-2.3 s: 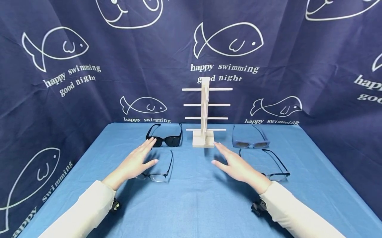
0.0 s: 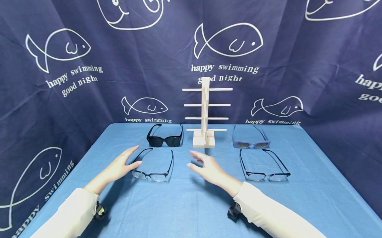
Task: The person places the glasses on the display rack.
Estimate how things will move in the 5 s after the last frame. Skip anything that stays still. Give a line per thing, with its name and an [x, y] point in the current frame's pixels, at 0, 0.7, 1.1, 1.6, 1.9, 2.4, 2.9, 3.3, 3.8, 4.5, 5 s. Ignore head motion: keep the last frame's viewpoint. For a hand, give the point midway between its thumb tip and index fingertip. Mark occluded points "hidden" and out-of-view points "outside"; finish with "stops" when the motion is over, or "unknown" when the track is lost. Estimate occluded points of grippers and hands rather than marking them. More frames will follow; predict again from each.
left hand: [142, 154] [138, 158] [138, 161] [139, 163] [138, 164] [138, 166] stops
right hand: [192, 158] [190, 160] [186, 162] [183, 161] [181, 165] [176, 169] [172, 174] stops

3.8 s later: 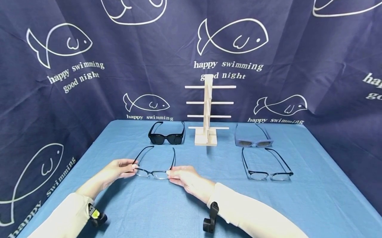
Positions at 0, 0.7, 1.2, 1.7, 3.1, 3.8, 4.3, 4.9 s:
black-framed clear eyeglasses: [152, 172] [151, 173] [152, 171] [151, 171] [160, 166] [166, 163] [172, 160] [176, 158]
left hand: [139, 165] [139, 166] [137, 164] [137, 163] [144, 160] [150, 158] [155, 156] [159, 154]
right hand: [171, 172] [171, 171] [172, 171] [172, 169] [181, 163] [189, 160] [194, 157] [198, 156]

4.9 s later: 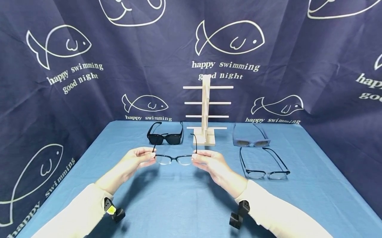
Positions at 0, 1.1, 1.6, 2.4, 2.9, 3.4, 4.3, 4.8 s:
black-framed clear eyeglasses: [174, 158] [187, 156] [192, 155] [200, 153] [203, 150] [206, 149] [205, 145] [206, 143]
left hand: [158, 154] [171, 151] [175, 150] [183, 147] [186, 144] [189, 143] [190, 141] [189, 138]
right hand: [197, 155] [210, 153] [216, 152] [224, 149] [227, 147] [229, 145] [229, 142] [229, 140]

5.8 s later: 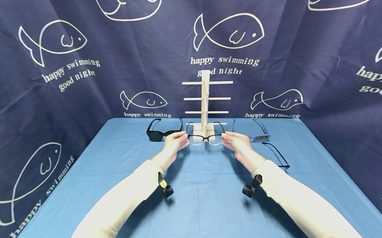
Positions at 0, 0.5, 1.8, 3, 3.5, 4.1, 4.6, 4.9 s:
right hand: [228, 134] [227, 133] [227, 132] [226, 132] [229, 132] [232, 132] [235, 132] [237, 133]

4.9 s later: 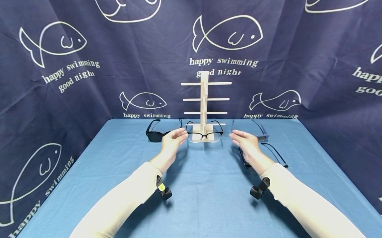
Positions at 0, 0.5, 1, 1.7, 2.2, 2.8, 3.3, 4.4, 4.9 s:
left hand: [189, 132] [194, 133] [199, 133] [202, 135] [206, 136] [214, 138] [221, 142] [233, 148] [239, 153]
right hand: [236, 133] [240, 133] [242, 133] [253, 135] [264, 135] [275, 138] [279, 138] [287, 145] [287, 151]

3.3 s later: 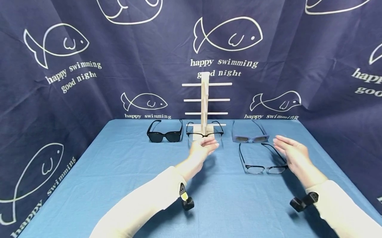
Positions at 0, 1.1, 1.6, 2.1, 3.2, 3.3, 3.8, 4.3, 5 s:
black half-rim clear eyeglasses: [266, 168] [266, 168] [266, 168] [266, 168] [263, 168] [262, 169] [262, 168] [262, 165] [259, 160]
left hand: [221, 142] [234, 149] [239, 153] [246, 158] [252, 167] [252, 168] [251, 166] [249, 162] [247, 157]
right hand: [280, 139] [287, 146] [287, 151] [288, 156] [289, 166] [289, 167] [288, 170] [290, 167] [288, 162]

